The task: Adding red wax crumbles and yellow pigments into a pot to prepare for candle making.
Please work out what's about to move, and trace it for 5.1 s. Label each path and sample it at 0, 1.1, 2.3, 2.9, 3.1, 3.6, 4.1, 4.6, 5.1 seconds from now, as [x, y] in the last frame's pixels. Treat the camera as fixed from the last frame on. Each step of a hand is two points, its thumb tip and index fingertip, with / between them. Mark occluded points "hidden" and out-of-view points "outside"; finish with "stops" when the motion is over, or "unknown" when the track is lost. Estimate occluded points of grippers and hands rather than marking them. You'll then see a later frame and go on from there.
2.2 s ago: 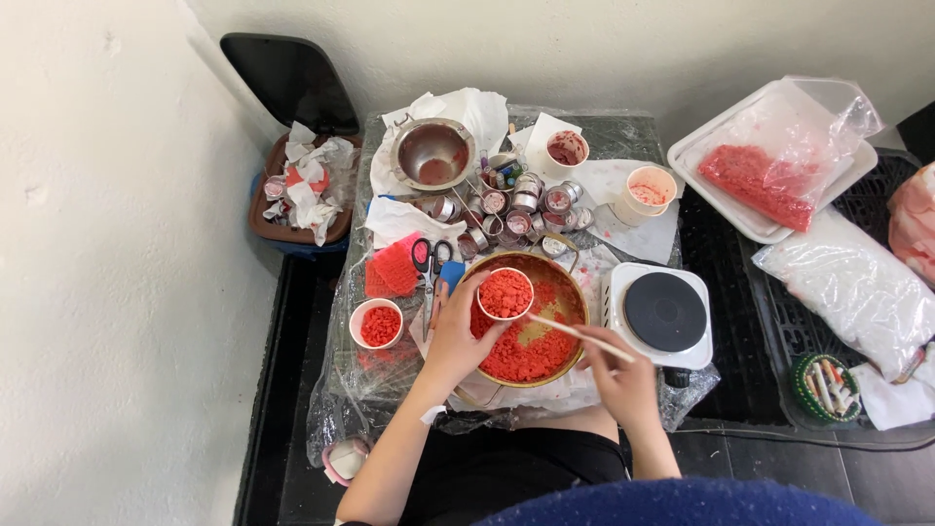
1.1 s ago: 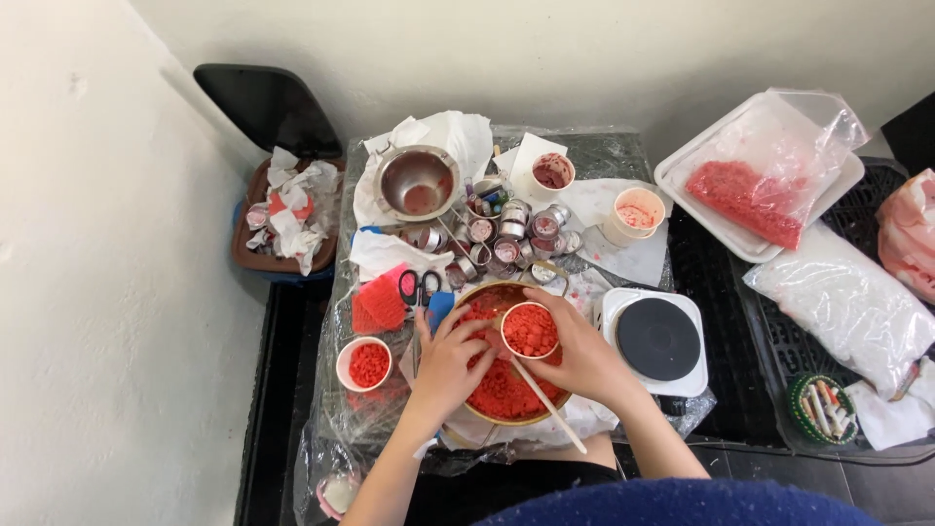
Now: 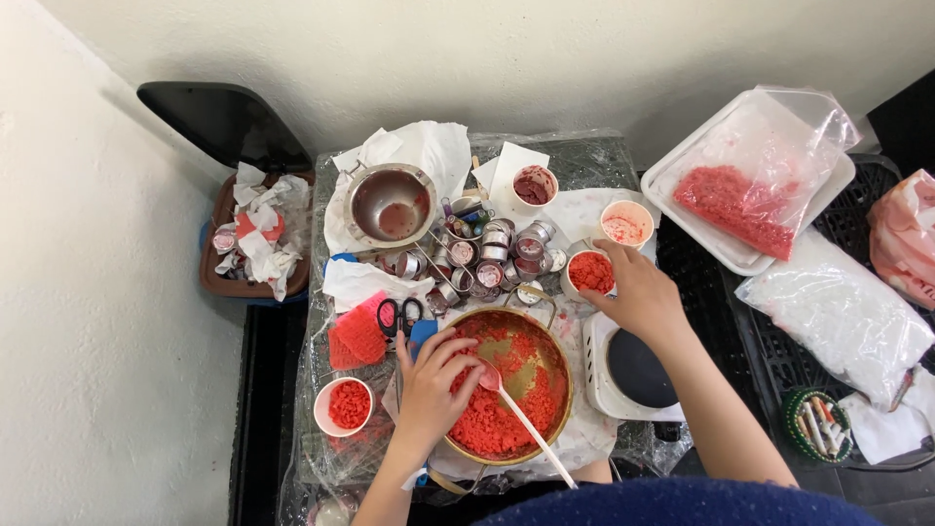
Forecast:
pink spatula with a pale handle: [524, 422] [524, 422] [524, 422] [524, 422] [524, 422] [523, 415] [522, 383] [491, 293] [410, 239]
left hand: [479, 370]/[474, 369] [459, 383]/[435, 338] [466, 368]/[444, 333] [457, 369]/[451, 361] [467, 376]/[452, 382] [447, 384]/[442, 370] [435, 393]/[427, 382] [436, 391]/[422, 398] [406, 391]/[399, 385]
right hand: [583, 295]/[601, 243] [528, 399]/[517, 389] [531, 322]/[537, 323] [539, 331]/[538, 324] [550, 332]/[548, 313] [508, 415]/[512, 386] [523, 396]/[525, 369] [494, 300]/[490, 281] [413, 243]/[415, 219]

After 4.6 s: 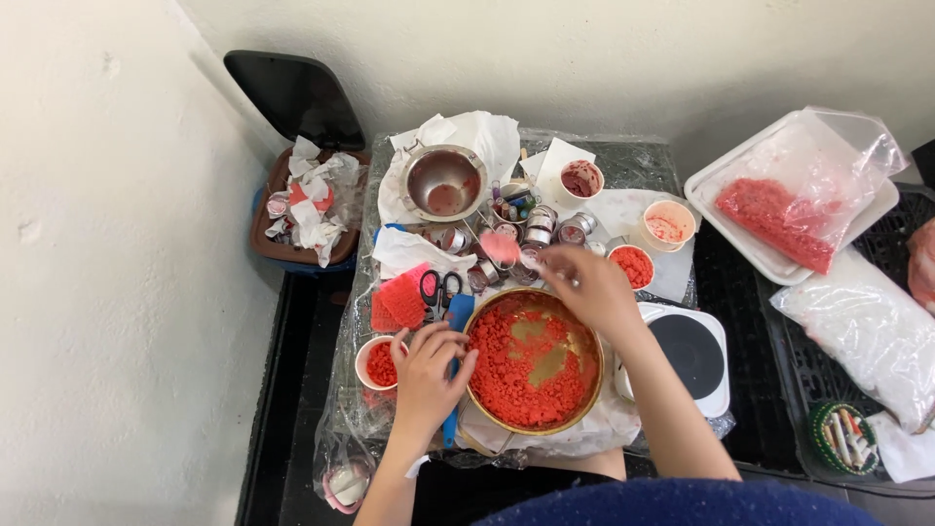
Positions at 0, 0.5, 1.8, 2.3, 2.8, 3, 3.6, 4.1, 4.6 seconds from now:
pink spatula with a pale handle: [538, 267] [462, 214] stops
gold two-handled pot of red wax crumbles: [533, 361] [533, 361] [540, 356] [553, 354] stops
blue silicone spatula: [457, 333] [457, 333] [461, 327] [433, 309] [419, 300] [415, 301] [413, 299] [420, 307] [441, 309]
black-handled scissors: [440, 298] [440, 298] [440, 298] [440, 298] [446, 287] [452, 294] [452, 288] [455, 282] [465, 295]
thin metal tool with a pink handle: hidden hidden hidden [450, 324] [450, 324] hidden hidden hidden [509, 313]
left hand: [475, 354]/[460, 359] [443, 353]/[436, 347] [462, 357]/[449, 338] [435, 337]/[423, 345] [421, 328]/[412, 333] [420, 329]/[411, 334] [421, 329]/[412, 334] [429, 335]/[419, 341] [445, 335]/[430, 338]
right hand: [541, 274]/[538, 256] [465, 217]/[468, 195] [485, 330]/[476, 324] [494, 308]/[487, 304] [466, 321]/[438, 315] [463, 322]/[452, 322] [453, 315]/[455, 316] [443, 324]/[448, 312] [503, 312]/[516, 301]

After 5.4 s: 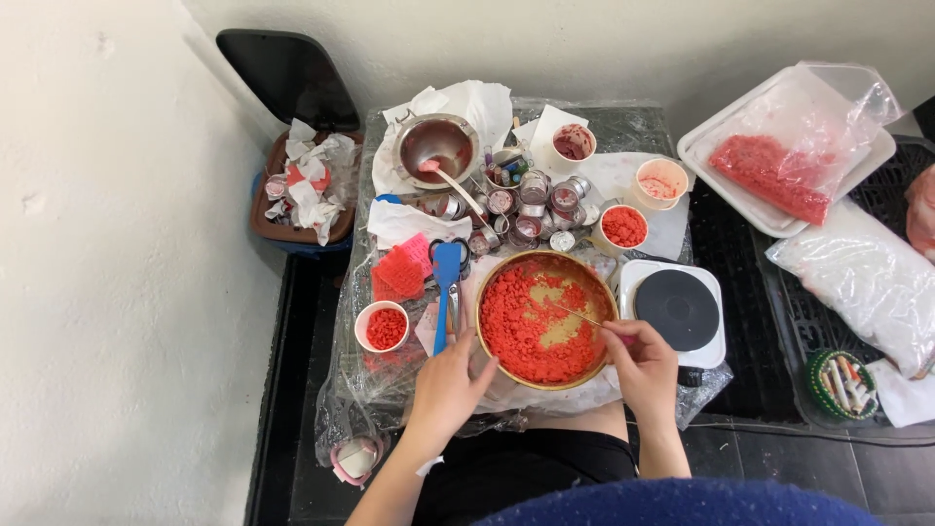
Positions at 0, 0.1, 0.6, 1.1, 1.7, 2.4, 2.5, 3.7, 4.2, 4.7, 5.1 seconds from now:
gold two-handled pot of red wax crumbles: [546, 320] [539, 319] [521, 318] [520, 316] [519, 315] [515, 311] [515, 311] [516, 310] [516, 310] [521, 313] [529, 324]
thin metal tool with a pink handle: [592, 320] [600, 323] [620, 331] [625, 336] [632, 351] [603, 363] [604, 363] [634, 383] [602, 343] [584, 341] [581, 308]
left hand: [495, 359]/[475, 330] [483, 348]/[466, 325] [458, 306]/[454, 284] [553, 394]/[525, 292] [532, 392]/[526, 304] [531, 388]/[510, 308] [531, 387]/[510, 307] [532, 383]/[511, 307] [556, 373]/[510, 308] [493, 302]/[469, 259] [488, 335]/[450, 292]
right hand: [607, 335]/[606, 328] [613, 334]/[611, 325] [645, 351]/[639, 326] [627, 344]/[627, 335] [639, 363]/[638, 348] [602, 372]/[606, 362] [600, 370]/[605, 360] [641, 398]/[638, 381] [604, 355]/[606, 344] [587, 353]/[588, 340] [591, 320]/[586, 306]

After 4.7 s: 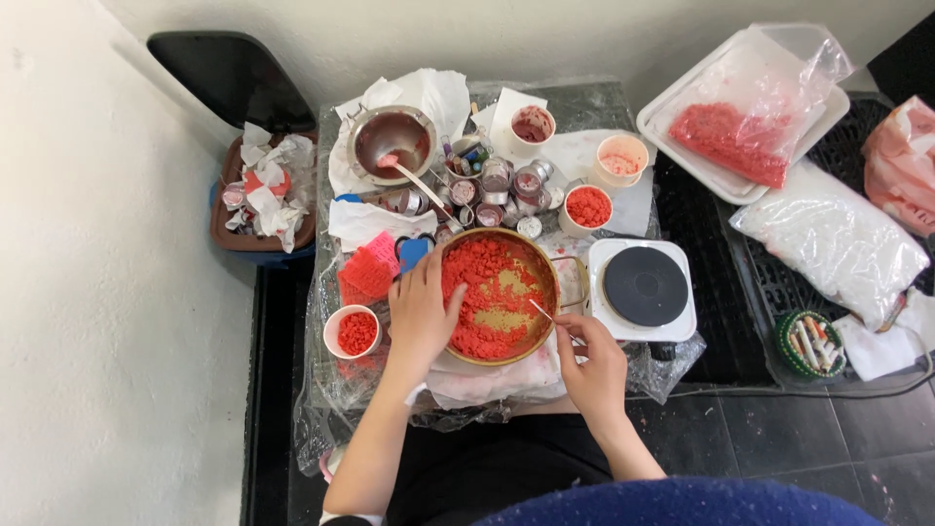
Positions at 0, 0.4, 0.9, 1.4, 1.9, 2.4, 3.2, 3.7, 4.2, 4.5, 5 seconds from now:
thin metal tool with a pink handle: [552, 319] [545, 286] hidden hidden hidden hidden [521, 287] [521, 279] [526, 286] [533, 286] [559, 282]
left hand: [462, 288]/[434, 248] [458, 323]/[416, 283] [499, 279]/[486, 236] [507, 291]/[479, 241] [501, 284]/[480, 235] [503, 281]/[488, 238] [484, 291]/[480, 285] [496, 274]/[488, 245] [493, 256]/[500, 245] [492, 282]/[476, 283] [471, 307]/[462, 308]
right hand: [558, 330]/[559, 317] [559, 297]/[553, 283] [540, 263]/[548, 261] [531, 260]/[528, 251] [520, 260]/[520, 257] [510, 274]/[504, 267] [531, 294]/[526, 285] [530, 286]/[534, 278] [529, 291]/[531, 286] [537, 301]/[538, 282] [536, 298]/[563, 309]

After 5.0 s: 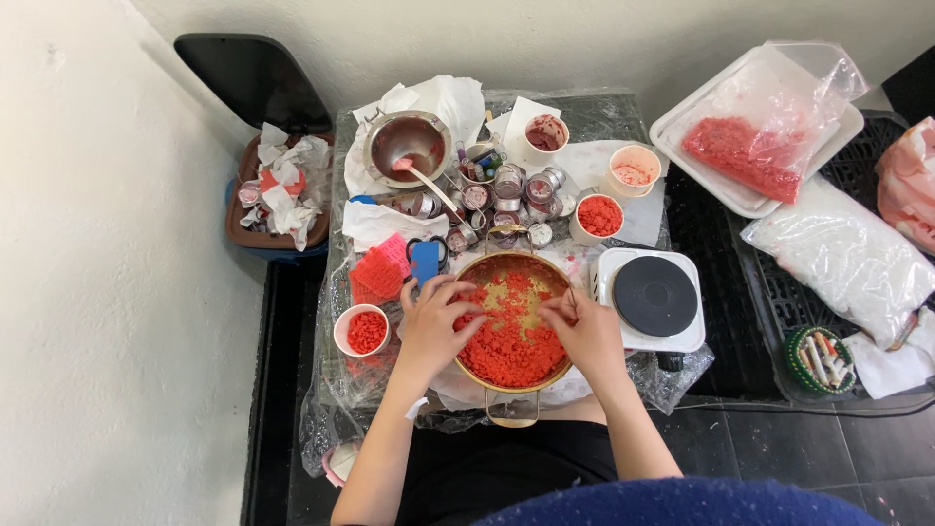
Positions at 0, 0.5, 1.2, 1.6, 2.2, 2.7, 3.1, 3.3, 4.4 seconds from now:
thin metal tool with a pink handle: [571, 295] [585, 284] [570, 293] [563, 297] [559, 285] [552, 296] [587, 300] [584, 296] [567, 279]
left hand: [482, 317]/[474, 318] [479, 319]/[472, 320] [483, 327]/[474, 321] [513, 335]/[502, 296] [546, 348]/[521, 288] [507, 323]/[495, 286] [454, 308]/[443, 282] [449, 308]/[445, 285] [531, 357]/[473, 268]
right hand: [547, 310]/[575, 322] [554, 300]/[577, 312] [553, 314]/[565, 310] [533, 320]/[546, 312] [530, 321]/[528, 297] [551, 340]/[537, 327] [569, 319]/[587, 327] [583, 300]/[580, 299] [588, 285]/[571, 278]

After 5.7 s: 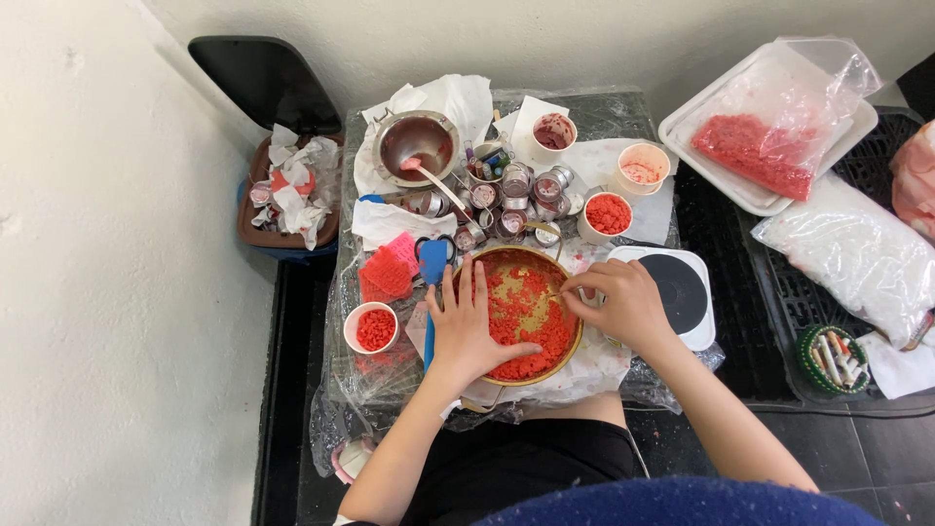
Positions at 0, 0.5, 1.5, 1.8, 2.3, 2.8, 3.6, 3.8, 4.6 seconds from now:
thin metal tool with a pink handle: [564, 288] [560, 295] [584, 282] [561, 256] [546, 255] [567, 269] [562, 257] [559, 246] [582, 279]
left hand: [536, 352]/[474, 263] [538, 351]/[475, 263] [537, 346]/[471, 262] [538, 349]/[475, 262] [536, 349]/[473, 264] [535, 350]/[473, 264] [531, 351]/[473, 263] [531, 354]/[475, 266] [520, 312]/[465, 263]
right hand: [570, 297]/[568, 292] [561, 303]/[571, 293] [595, 284]/[589, 282] [571, 259]/[566, 255] [558, 252]/[553, 252] [577, 268]/[572, 270] [570, 258]/[565, 254] [570, 245]/[565, 242] [591, 281]/[588, 277]

